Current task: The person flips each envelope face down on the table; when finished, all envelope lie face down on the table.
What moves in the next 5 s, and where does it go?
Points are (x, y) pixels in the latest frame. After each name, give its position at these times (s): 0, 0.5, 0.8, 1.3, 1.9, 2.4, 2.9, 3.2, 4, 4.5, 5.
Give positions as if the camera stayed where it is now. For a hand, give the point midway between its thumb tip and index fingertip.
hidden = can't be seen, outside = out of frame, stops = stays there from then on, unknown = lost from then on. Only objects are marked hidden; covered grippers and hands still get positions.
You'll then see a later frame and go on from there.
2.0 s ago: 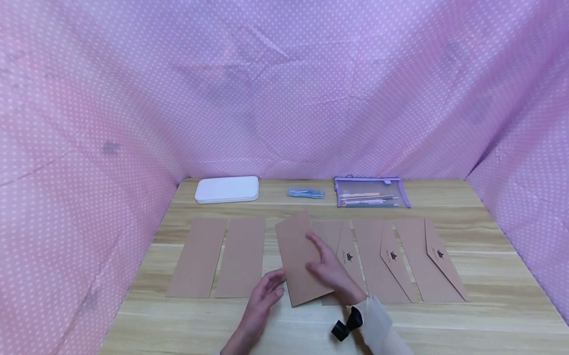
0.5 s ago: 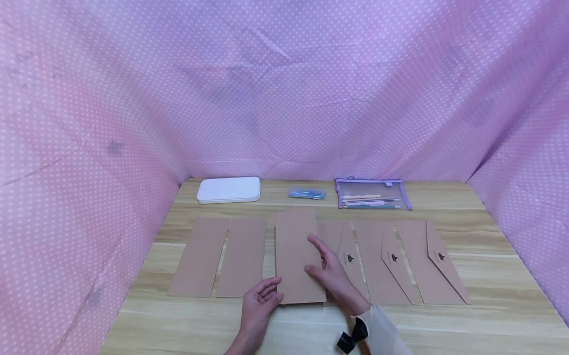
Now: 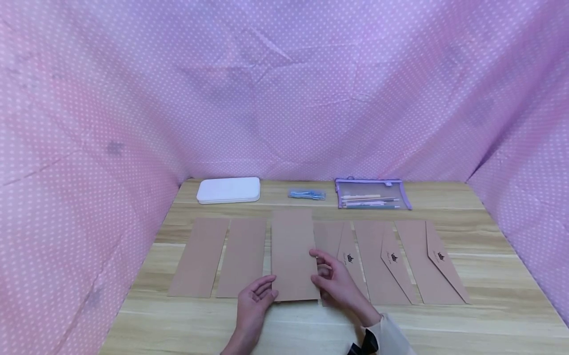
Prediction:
left hand: (273, 287) (269, 286) (264, 286) (259, 286) (258, 284) (258, 282) (261, 276) (283, 278) (316, 281) (321, 273) (320, 269)
right hand: (309, 267) (308, 277) (304, 279) (300, 278) (302, 279) (305, 279) (321, 264) (336, 258) (352, 256) (352, 267) (349, 276)

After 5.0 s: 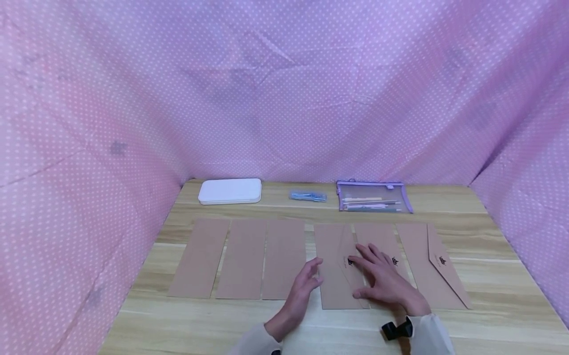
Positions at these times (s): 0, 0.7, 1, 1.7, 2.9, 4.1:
brown paper envelope: (340, 264) (341, 265) (342, 264) (336, 262) (337, 266) (352, 269)
left hand: (320, 271) (311, 265) (309, 263) (308, 257) (324, 264) (330, 273)
right hand: (350, 279) (350, 279) (350, 278) (337, 272) (338, 259) (351, 256)

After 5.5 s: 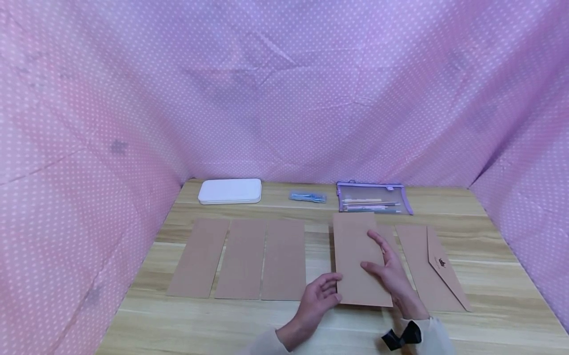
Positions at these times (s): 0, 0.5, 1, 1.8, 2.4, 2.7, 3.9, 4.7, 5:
brown paper envelope: (360, 258) (358, 258) (347, 248) (339, 245) (337, 255) (332, 259) (328, 261) stops
left hand: (341, 290) (342, 294) (333, 285) (325, 279) (318, 280) (314, 282) (310, 284) (310, 281) (318, 279)
right hand: (365, 249) (364, 249) (364, 249) (358, 263) (354, 275) (350, 278) (346, 285) (350, 283) (366, 274)

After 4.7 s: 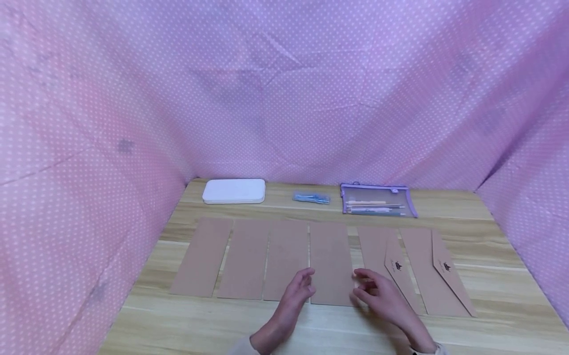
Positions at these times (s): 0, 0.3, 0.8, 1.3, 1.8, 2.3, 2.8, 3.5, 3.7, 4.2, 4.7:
left hand: (313, 282) (321, 280) (350, 287) (372, 285) (382, 283) (376, 273) (368, 267) (369, 267) (368, 265) (373, 265) (382, 274)
right hand: (354, 285) (369, 276) (400, 263) (410, 274) (404, 282) (403, 283) (403, 283) (392, 276) (391, 265) (395, 248) (392, 248)

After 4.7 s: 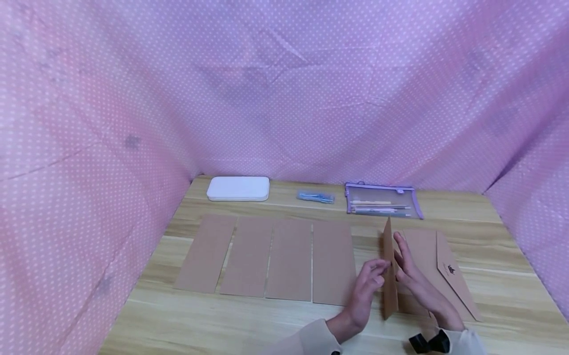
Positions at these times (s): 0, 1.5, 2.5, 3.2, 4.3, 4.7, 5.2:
brown paper envelope: (390, 269) (403, 272) (409, 263) (409, 263) (390, 247) (393, 251) (394, 263)
left hand: (386, 275) (388, 282) (391, 285) (393, 293) (379, 277) (382, 276) (385, 284)
right hand: (397, 250) (406, 256) (417, 250) (418, 250) (413, 258) (414, 260) (415, 273)

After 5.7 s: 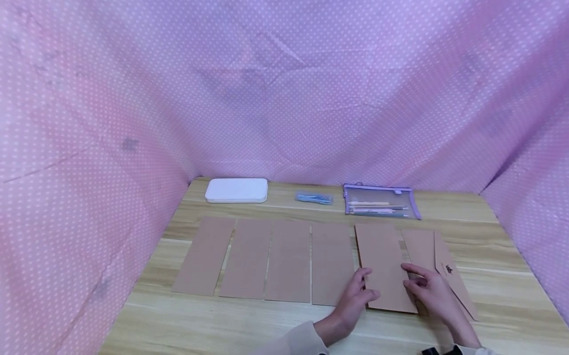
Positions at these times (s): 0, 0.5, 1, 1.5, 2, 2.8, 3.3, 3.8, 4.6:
left hand: (378, 285) (376, 283) (375, 283) (374, 281) (395, 278) (427, 275) (432, 277) (437, 276) (414, 264)
right hand: (404, 277) (402, 275) (401, 275) (402, 275) (438, 267) (460, 270) (451, 276) stops

